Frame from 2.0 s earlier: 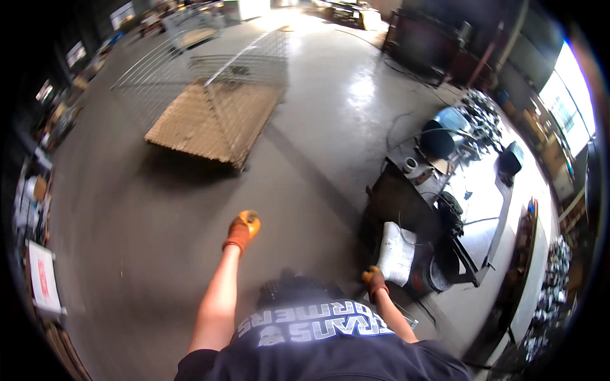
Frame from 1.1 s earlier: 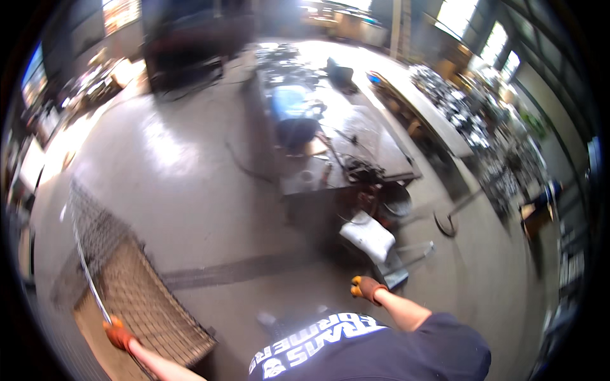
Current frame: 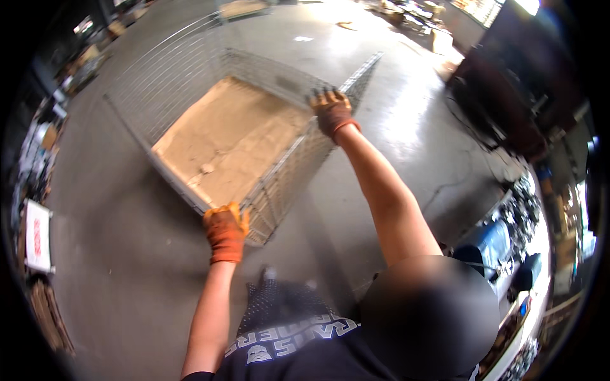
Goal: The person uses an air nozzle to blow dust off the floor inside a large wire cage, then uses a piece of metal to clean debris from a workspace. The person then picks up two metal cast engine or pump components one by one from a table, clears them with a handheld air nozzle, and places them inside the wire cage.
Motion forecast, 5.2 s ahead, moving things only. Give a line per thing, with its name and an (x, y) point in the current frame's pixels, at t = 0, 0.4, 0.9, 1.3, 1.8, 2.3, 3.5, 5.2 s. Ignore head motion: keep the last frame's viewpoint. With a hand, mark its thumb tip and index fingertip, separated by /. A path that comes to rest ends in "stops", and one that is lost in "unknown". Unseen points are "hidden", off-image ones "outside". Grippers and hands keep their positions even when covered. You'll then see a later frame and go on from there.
wire mesh cage with cardboard liner: (234, 129) (235, 135) (232, 130) (215, 117) (187, 84) (206, 60) (325, 35) (401, 97)
left hand: (245, 211)/(233, 214) (249, 217)/(239, 219) (222, 217)/(213, 216) (172, 203)/(170, 191) (116, 154)/(120, 132) (126, 100)/(135, 80) (259, 17)/(262, 15) (335, 34)/(339, 32)
right hand: (317, 108)/(312, 99) (322, 120)/(324, 118) (314, 124)/(315, 122) (295, 132)/(293, 131) (221, 122)/(225, 114) (288, 85)/(298, 101) (331, 34)/(331, 41) (377, 212)/(380, 217)

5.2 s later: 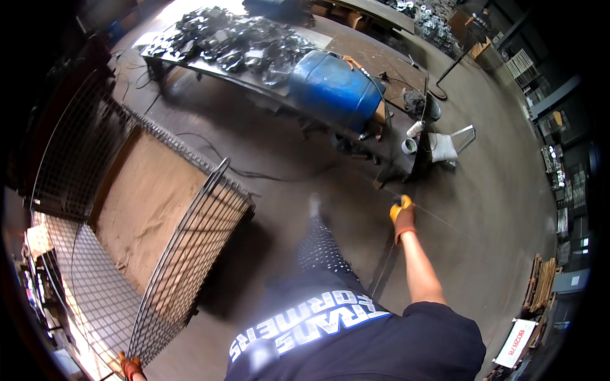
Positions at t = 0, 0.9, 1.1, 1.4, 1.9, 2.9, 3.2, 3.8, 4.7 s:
wire mesh cage with cardboard liner: (143, 219) (156, 63) (156, 63) (156, 63) (156, 63) (140, 85) (135, 71) (125, 85) (122, 93)
air blow gun with long nozzle: (355, 65) (358, 62) (353, 63) (351, 48) (316, 28) (289, 4) (263, 6) outside (214, 7)
left hand: (133, 358)/(124, 354) (317, 68)/(305, 66) (324, 55)/(321, 68) (333, 39)/(341, 45) (261, 65)/(262, 70) (207, 130)/(206, 136) (196, 114)/(197, 119) (189, 118)/(190, 123) (192, 117)/(193, 122)
right hand: (396, 197)/(398, 192) (367, 85)/(369, 86) (372, 98)/(373, 92) (355, 73)/(359, 64) (329, 50)/(327, 49) (292, 14)/(293, 17) (274, 8)/(275, 11) outside (215, 12)/(216, 12)

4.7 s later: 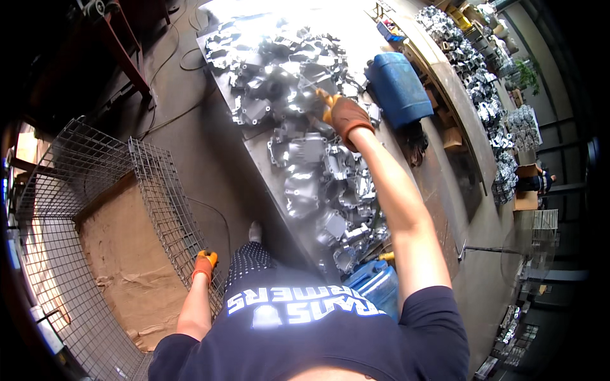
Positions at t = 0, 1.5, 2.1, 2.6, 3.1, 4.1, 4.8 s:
wire mesh cage with cardboard liner: (119, 248) (148, 191) stops
air blow gun with long nozzle: (324, 96) (389, 331) (401, 321) (356, 337) (399, 287) (409, 273) (409, 273)
silver metal casting: (329, 225) (329, 225) (329, 225) (329, 225) (329, 225) (328, 223) (323, 262)
left hand: (214, 253)/(214, 254) (382, 251)/(387, 250) (407, 336)/(413, 333) (370, 343)/(368, 344) (406, 313)/(403, 302) (347, 234)/(346, 226) (315, 256)/(311, 249)
right hand: (320, 117)/(322, 109) (400, 346)/(404, 336) (439, 353)/(435, 343) outside (381, 322)/(383, 320) (337, 272)/(332, 272) (332, 253)/(335, 247)

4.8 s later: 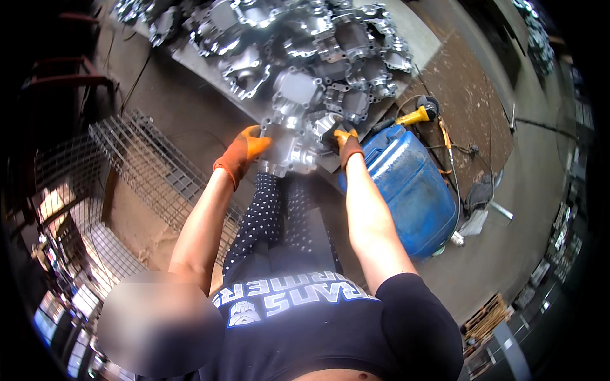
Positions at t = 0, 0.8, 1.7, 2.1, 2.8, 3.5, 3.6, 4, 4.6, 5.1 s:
silver metal casting: (286, 150) (151, 285) (218, 273) (228, 248) (217, 249) (204, 251) stops
silver metal casting: (328, 129) (158, 229) (203, 275) (215, 254) hidden hidden hidden (209, 251) stops
silver metal casting: (296, 93) (296, 93) (296, 93) (296, 93) (296, 93) (296, 116) (293, 117) (189, 150) (154, 256) (197, 235)
left hand: (261, 144)/(260, 138) (165, 293)/(159, 282) (222, 283)/(222, 278) (225, 260)/(224, 262) (123, 213)/(114, 215) (291, 105)/(274, 97) (290, 109)/(273, 98) (187, 163)/(177, 148) (159, 271)/(161, 261) (185, 241)/(186, 243)
right hand: (323, 134)/(327, 125) (168, 207)/(162, 201) (195, 293)/(188, 293) (183, 215)/(176, 205) (276, 192)/(279, 188) (319, 120)/(321, 117) (313, 117)/(317, 113) (196, 157)/(201, 132) (191, 215)/(185, 204) (315, 187)/(321, 179)

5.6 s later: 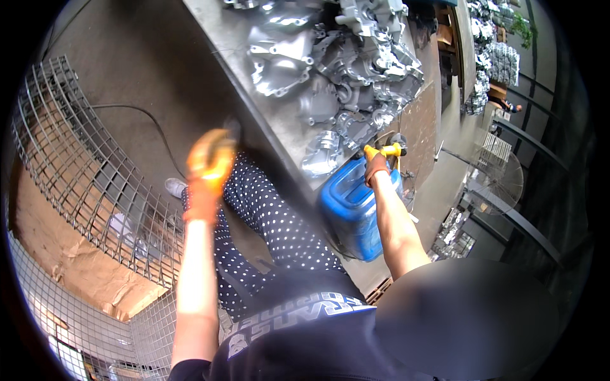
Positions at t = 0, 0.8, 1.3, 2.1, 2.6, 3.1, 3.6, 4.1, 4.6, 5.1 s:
silver metal casting: (323, 154) (307, 164) (277, 183) (161, 277) (174, 258) (159, 268) stops
silver metal casting: (357, 130) (345, 151) (291, 171) (152, 279) (173, 263) hidden hidden hidden (170, 265) (170, 265)
silver metal casting: (281, 59) (281, 59) (281, 59) (281, 59) (281, 59) (281, 59) (276, 66) (278, 85) (175, 154) (62, 267)
left hand: (234, 154)/(230, 134) (305, 162)/(290, 148) (245, 159)/(258, 151) (149, 281)/(147, 273) (165, 261)/(156, 257) (101, 173)/(76, 169) (261, 43)/(237, 32) (248, 73)/(233, 75) (147, 188)/(137, 171) (79, 289)/(74, 270)
right hand: (366, 146)/(367, 151) (350, 162)/(352, 153) (315, 210)/(315, 195) (246, 228)/(233, 221) (268, 241)/(259, 226) (317, 148)/(309, 141) (284, 75)/(285, 77) (309, 98)/(304, 83) (216, 148)/(204, 134) (75, 262)/(58, 226)

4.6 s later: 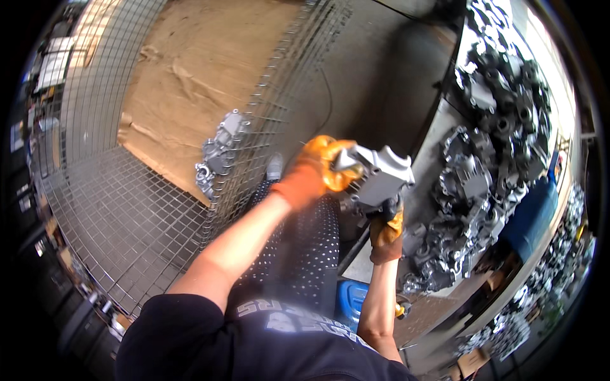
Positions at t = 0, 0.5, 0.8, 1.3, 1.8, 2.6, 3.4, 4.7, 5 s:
silver metal casting: (376, 176) (201, 67) (239, 97) (238, 107) (238, 107) (238, 107) hidden hidden hidden
silver metal casting: (486, 221) (486, 221) (486, 221) (486, 221) (482, 220) (452, 222) (200, 104) hidden hidden
left hand: (352, 166)/(348, 149) (176, 90)/(189, 81) (221, 95)/(230, 102) (227, 63)/(210, 61) (469, 213)/(460, 211) (431, 208)/(435, 202) (183, 131)/(187, 123) (431, 179)/(431, 173) (441, 240)/(427, 235)
right hand: (388, 200)/(388, 187) (281, 104)/(306, 83) (332, 239)/(346, 230) (394, 266)/(403, 265) (488, 240)/(492, 236) (462, 244)/(474, 224) (324, 155)/(334, 136) (413, 293)/(415, 294) (432, 287)/(442, 288)

